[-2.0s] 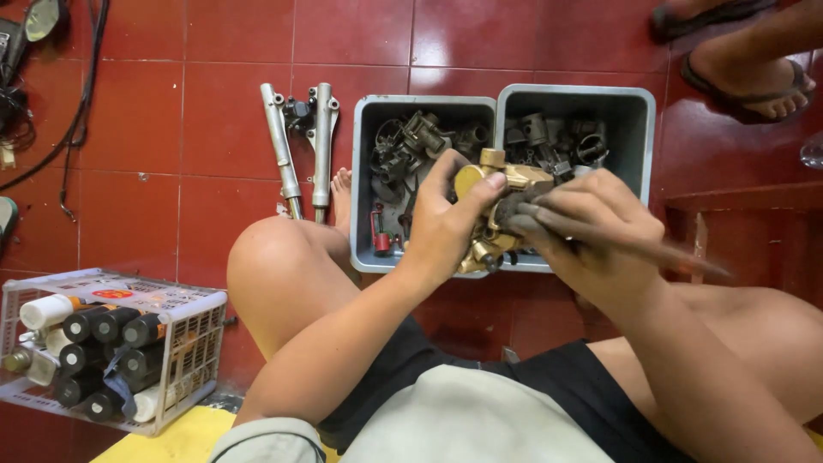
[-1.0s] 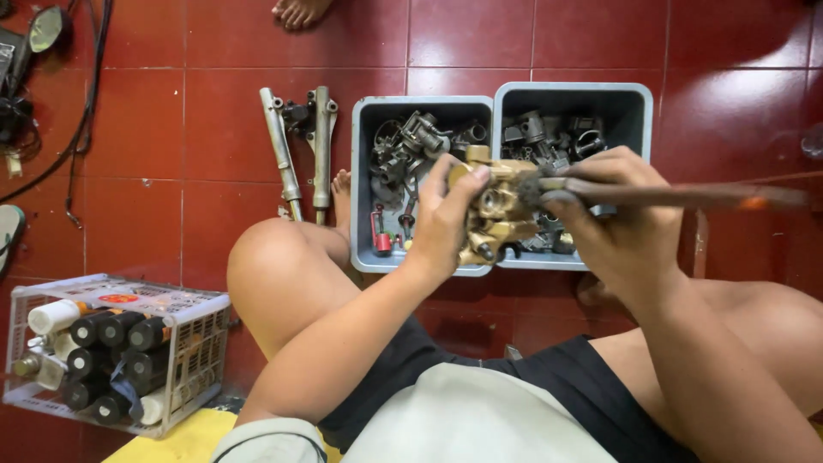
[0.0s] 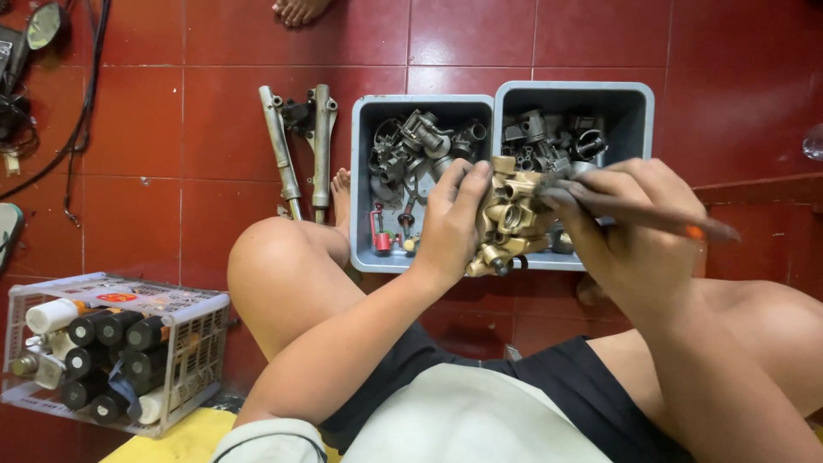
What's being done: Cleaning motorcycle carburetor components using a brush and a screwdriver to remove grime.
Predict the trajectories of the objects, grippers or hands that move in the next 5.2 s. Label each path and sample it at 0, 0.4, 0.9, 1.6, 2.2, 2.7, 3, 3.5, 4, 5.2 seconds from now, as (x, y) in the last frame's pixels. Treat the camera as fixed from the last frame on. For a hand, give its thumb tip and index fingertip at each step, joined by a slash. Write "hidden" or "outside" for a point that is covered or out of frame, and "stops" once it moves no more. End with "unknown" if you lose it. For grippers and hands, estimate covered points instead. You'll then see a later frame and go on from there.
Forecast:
gold brake caliper: (509, 216) (506, 214) (508, 215) (506, 215) (500, 215) (495, 212) (496, 208) (496, 200) (492, 191) (501, 232)
wooden-handled brush: (624, 210) (573, 271) (659, 187) (685, 229) (673, 200) (648, 221) (675, 202) (646, 192) (656, 187) (583, 199)
left hand: (484, 167)/(472, 197) (483, 168)/(483, 194) (472, 164)/(481, 186) (493, 177)/(482, 187) (483, 174)/(478, 184) (469, 166)/(503, 182) (461, 162)/(500, 174) (460, 150)/(501, 169) (443, 153)/(511, 162) (468, 182)/(519, 198)
right hand: (559, 196)/(582, 178) (527, 242)/(524, 243) (573, 201)/(588, 181) (593, 224)/(621, 194) (593, 196)/(601, 188) (565, 211)/(574, 186) (601, 186)/(599, 181) (586, 193)/(576, 192) (628, 182)/(605, 189) (546, 219)/(598, 236)

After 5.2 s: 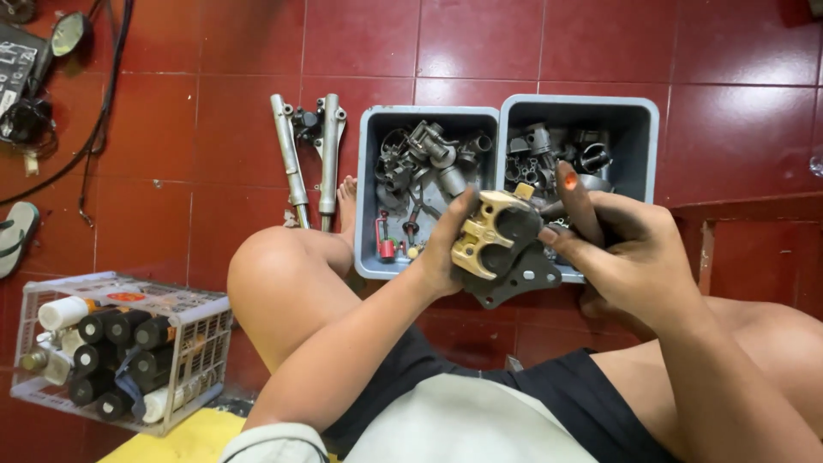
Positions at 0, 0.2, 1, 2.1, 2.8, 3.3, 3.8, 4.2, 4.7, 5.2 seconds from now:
gold brake caliper: (502, 242) (502, 238) (498, 218) (509, 249) (507, 247) (502, 233) (495, 241) (506, 243) (506, 238) (467, 229)
wooden-handled brush: (581, 212) (576, 207) (644, 210) (637, 244) (564, 308) (630, 215) (628, 278) (554, 233) (581, 252) (530, 232)
left hand: (470, 193)/(520, 209) (477, 190)/(517, 217) (472, 185)/(498, 174) (500, 193)/(528, 220) (509, 206)/(510, 227) (496, 223)/(496, 175) (490, 261)/(486, 188) (512, 274)/(500, 193) (515, 304)/(523, 215) (478, 193)/(466, 185)
right hand: (545, 231)/(595, 248) (544, 226)/(551, 225) (596, 216)/(637, 196) (563, 219)/(586, 211) (511, 288)/(535, 279) (569, 217)/(588, 205) (572, 271)/(575, 276) (544, 233)/(513, 233) (550, 263)/(545, 225) (505, 256)/(505, 225)

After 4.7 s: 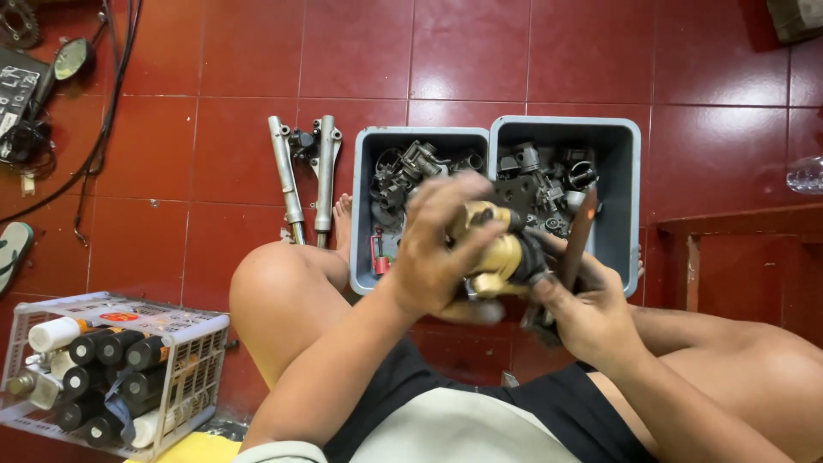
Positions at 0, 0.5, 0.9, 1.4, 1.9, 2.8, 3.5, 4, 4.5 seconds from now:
gold brake caliper: (496, 251) (459, 243) (452, 234) (449, 223) (457, 225) (462, 229) (468, 237) (467, 236) (468, 219)
wooden-handled brush: (568, 264) (520, 245) (512, 242) (623, 211) (617, 223) (611, 229) (615, 237) (616, 240) (612, 222)
left hand: (505, 313)/(510, 228) (469, 208)/(457, 200) (462, 211)/(447, 172) (446, 209)/(440, 171) (462, 233)/(455, 173) (452, 231)/(464, 175) (464, 241)/(470, 182) (456, 235)/(473, 179) (469, 218)/(464, 167)
right hand: (539, 274)/(533, 238) (497, 269)/(496, 239) (493, 267)/(493, 239) (584, 201)/(574, 216) (545, 243)/(562, 216) (558, 237)/(567, 226) (569, 243)/(569, 240) (561, 245)/(565, 237) (566, 220)/(571, 222)

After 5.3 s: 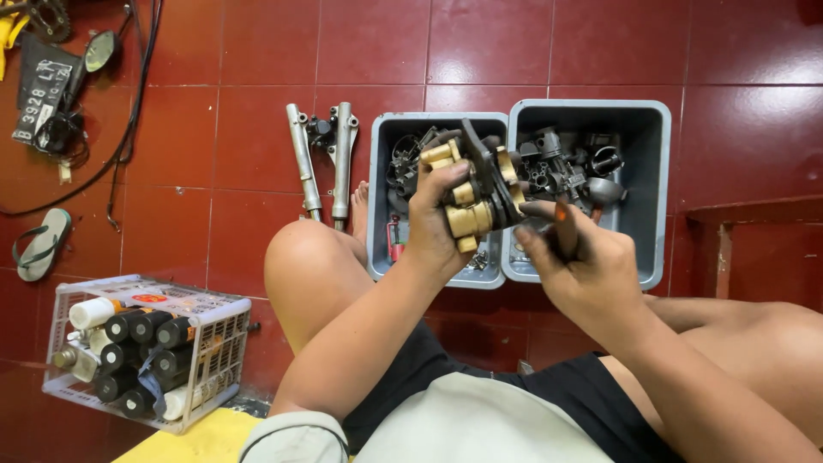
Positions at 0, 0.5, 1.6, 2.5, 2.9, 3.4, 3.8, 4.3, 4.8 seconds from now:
gold brake caliper: (473, 188) (464, 189) (478, 200) (500, 223) (503, 226) (481, 202) (478, 196) (476, 191) (467, 192)
wooden-handled brush: (564, 231) (504, 292) (633, 231) (630, 250) (657, 239) (618, 232) (592, 223) (571, 223) (554, 248)
left hand: (467, 167)/(481, 143) (468, 166)/(461, 127) (469, 197)/(470, 146) (487, 201)/(523, 168) (490, 205)/(517, 169) (479, 189)/(482, 136) (472, 183)/(465, 144) (480, 172)/(465, 132) (465, 180)/(457, 135)
right hand: (522, 238)/(532, 207) (508, 273)/(496, 230) (575, 223)/(573, 241) (556, 236)/(559, 209) (581, 220)/(579, 214) (545, 213)/(545, 227) (550, 222)/(552, 235) (526, 221)/(526, 221) (522, 254)/(512, 240)

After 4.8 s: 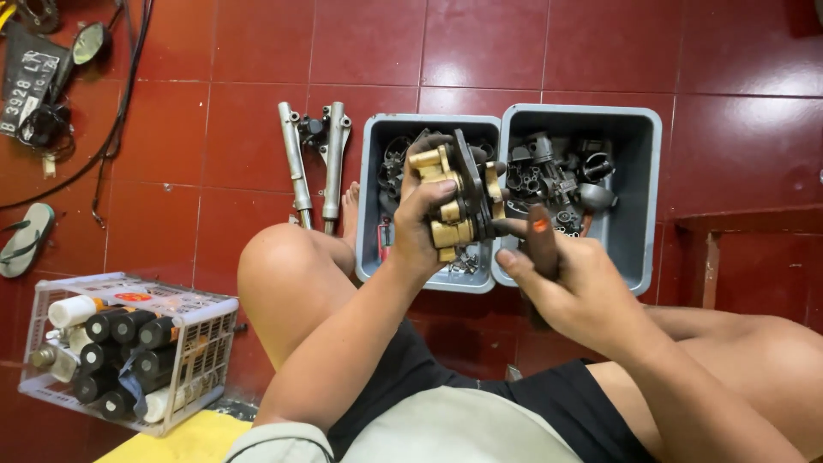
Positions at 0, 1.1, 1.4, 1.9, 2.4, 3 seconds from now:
gold brake caliper: (455, 195) (483, 211) (479, 208) (480, 216) (492, 220) (483, 209)
wooden-handled brush: (541, 255) (647, 245) (651, 231) (651, 193) (612, 236) (572, 233)
left hand: (453, 184)/(446, 138) (478, 201)/(484, 155) (476, 197)/(476, 155) (486, 221)/(476, 164) (508, 247)/(496, 179) (501, 239)/(474, 144)
right hand: (509, 260)/(500, 245) (567, 218)/(563, 233) (581, 197)/(572, 216) (571, 174)/(594, 169) (534, 219)/(542, 210) (518, 216)/(533, 230)

